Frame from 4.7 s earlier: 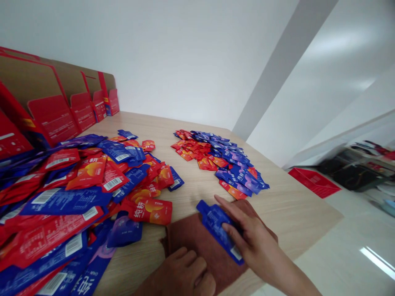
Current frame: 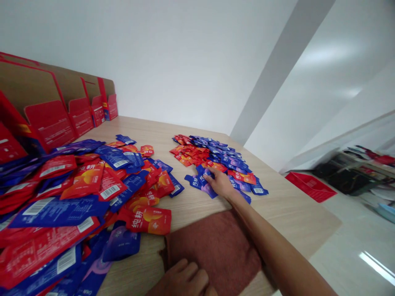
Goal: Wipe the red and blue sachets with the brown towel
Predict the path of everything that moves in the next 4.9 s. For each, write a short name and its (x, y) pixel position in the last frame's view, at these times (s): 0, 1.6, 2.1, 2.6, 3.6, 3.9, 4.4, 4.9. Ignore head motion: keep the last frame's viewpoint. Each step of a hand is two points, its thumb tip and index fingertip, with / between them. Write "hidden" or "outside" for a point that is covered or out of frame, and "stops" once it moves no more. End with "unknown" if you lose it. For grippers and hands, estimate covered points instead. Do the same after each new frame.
blue sachet: (208, 175) (214, 216) (233, 219) (194, 238) (203, 243) (210, 224) (231, 219) (196, 253)
right hand: (205, 177)/(203, 172) (213, 228)/(204, 210) (239, 222)/(221, 200) (199, 268)/(184, 241) (209, 253)/(193, 226) (213, 236)/(202, 212) (240, 224)/(222, 202) (201, 275)/(185, 248)

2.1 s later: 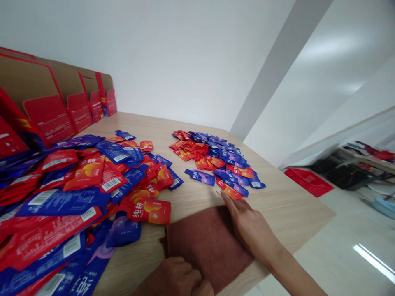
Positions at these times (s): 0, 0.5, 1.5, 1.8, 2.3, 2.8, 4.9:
blue sachet: (230, 209) (193, 227) (200, 231) (207, 214) (228, 209) (194, 240) (168, 163)
left hand: (208, 289)/(197, 295) (202, 286)/(193, 294) (206, 281)/(195, 293) (206, 282)/(194, 291) (207, 280)/(196, 295) (206, 281)/(197, 289) (212, 286)/(195, 289)
right hand: (235, 213)/(219, 192) (197, 254)/(183, 230) (206, 240)/(191, 216) (211, 225)/(201, 204) (237, 215)/(220, 194) (199, 261)/(184, 236) (203, 176)/(198, 172)

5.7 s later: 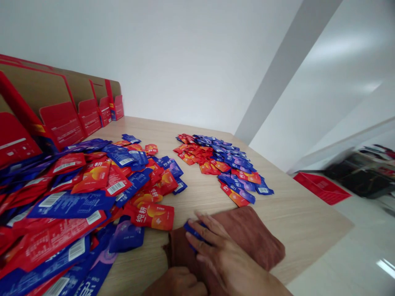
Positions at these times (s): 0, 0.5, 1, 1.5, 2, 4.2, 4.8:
blue sachet: (195, 234) (223, 214) (189, 250) (217, 212) (213, 255) (170, 168) (170, 168)
blue sachet: (243, 193) (243, 193) (243, 193) (243, 193) (243, 193) (227, 186) (203, 189)
red sachet: (235, 197) (235, 197) (235, 197) (235, 197) (235, 197) (225, 192) (204, 196)
right hand: (197, 256)/(183, 235) (235, 227)/(221, 205) (197, 271)/(180, 245) (218, 226)/(213, 206) (218, 237)/(205, 217) (227, 200)/(230, 193) (210, 192)/(206, 191)

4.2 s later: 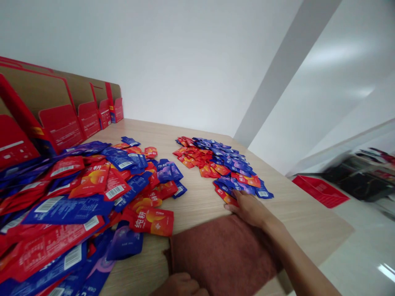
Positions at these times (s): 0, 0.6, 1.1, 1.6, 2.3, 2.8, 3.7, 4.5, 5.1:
blue sachet: (227, 190) (203, 194) (204, 243) (200, 230) (249, 222) (202, 243) (214, 251) (233, 220) (213, 240)
red sachet: (225, 196) (204, 200) stops
right hand: (227, 204)/(230, 196) (210, 196)/(206, 195) (208, 255)/(202, 235) (203, 263)/(187, 237) (260, 235)/(243, 215) (205, 276)/(190, 248) (225, 249)/(211, 227) (250, 235)/(236, 217) (217, 253)/(207, 230)

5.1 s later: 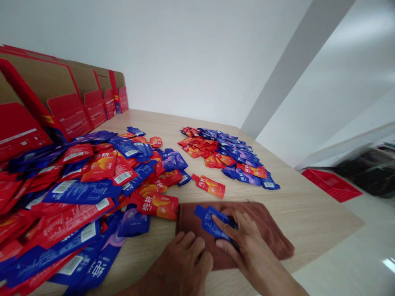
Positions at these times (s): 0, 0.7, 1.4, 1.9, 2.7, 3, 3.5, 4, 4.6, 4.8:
blue sachet: (216, 225) (166, 205) (157, 201) stops
red sachet: (209, 186) (209, 186) (206, 179) (201, 219) (248, 194) (207, 221) (231, 203) (241, 203) (219, 214) (233, 203)
left hand: (208, 267)/(202, 270) (205, 258)/(202, 267) (202, 256)/(201, 267) (206, 263)/(205, 267) (202, 265)/(200, 264) (198, 259)/(201, 262) (196, 254)/(199, 265) (196, 259)/(200, 262) (195, 250)/(201, 264) (196, 253)/(201, 264)
right hand: (219, 236)/(210, 216) (175, 213)/(164, 198) (205, 183)/(203, 165) (204, 240)/(187, 211) (254, 205)/(237, 182) (211, 220)/(200, 203) (234, 209)/(228, 196) (250, 207)/(237, 190) (220, 225)/(212, 208) (234, 209)/(229, 199)

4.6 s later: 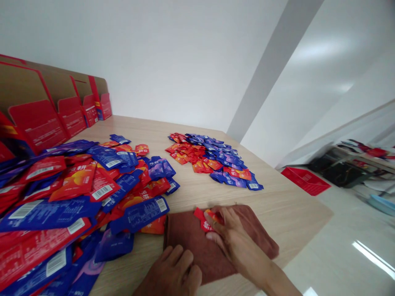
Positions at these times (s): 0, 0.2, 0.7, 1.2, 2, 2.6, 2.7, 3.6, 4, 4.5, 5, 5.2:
red sachet: (208, 221) (221, 208) (216, 224) (213, 213) (145, 184) stops
red sachet: (202, 168) (202, 168) (202, 168) (202, 168) (202, 168) (199, 167) (198, 167) (192, 182) (189, 232) (227, 205) (235, 199) (222, 216)
left hand: (184, 264)/(190, 280) (186, 267)/(190, 280) (187, 271)/(191, 279) (189, 269)/(189, 279) (191, 264)/(188, 282) (192, 262)/(192, 277) (190, 260)/(191, 277) (191, 271)/(190, 281) (191, 264)/(194, 276) (183, 266)/(189, 284) (187, 271)/(190, 284) (188, 273)/(191, 282)
right hand: (209, 233)/(202, 216) (223, 214)/(217, 204) (220, 209)/(208, 198) (211, 223)/(203, 209) (141, 186)/(142, 186) (200, 172)/(194, 167) (199, 172)/(194, 167) (192, 187)/(192, 177) (194, 253)/(176, 225) (227, 216)/(223, 198) (241, 209)/(232, 193) (225, 215)/(220, 193)

